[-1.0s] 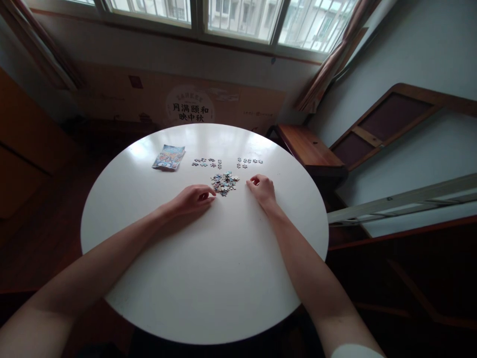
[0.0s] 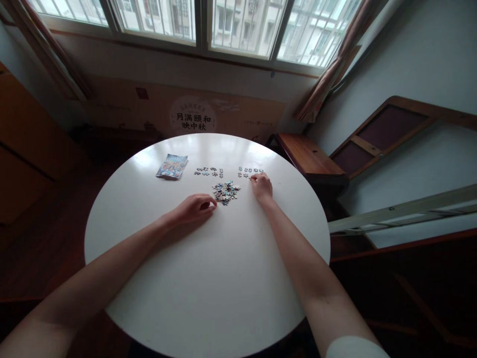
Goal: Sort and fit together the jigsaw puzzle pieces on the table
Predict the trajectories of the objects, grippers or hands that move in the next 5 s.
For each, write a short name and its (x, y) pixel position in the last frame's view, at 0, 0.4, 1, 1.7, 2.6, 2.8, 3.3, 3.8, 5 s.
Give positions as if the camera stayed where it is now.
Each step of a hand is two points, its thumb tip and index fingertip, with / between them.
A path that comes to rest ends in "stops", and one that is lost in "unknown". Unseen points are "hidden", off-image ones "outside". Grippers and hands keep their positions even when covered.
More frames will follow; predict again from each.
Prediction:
small jigsaw puzzle piece: hidden hidden hidden (237, 186) (217, 199) stops
right hand: (254, 179)/(250, 179) (253, 178)/(251, 176) (238, 184)/(235, 182) (236, 185)/(235, 184) (220, 202)/(216, 199) (219, 204)/(215, 199) (222, 200)/(219, 199) (222, 200)/(219, 202) (221, 202)/(219, 204)

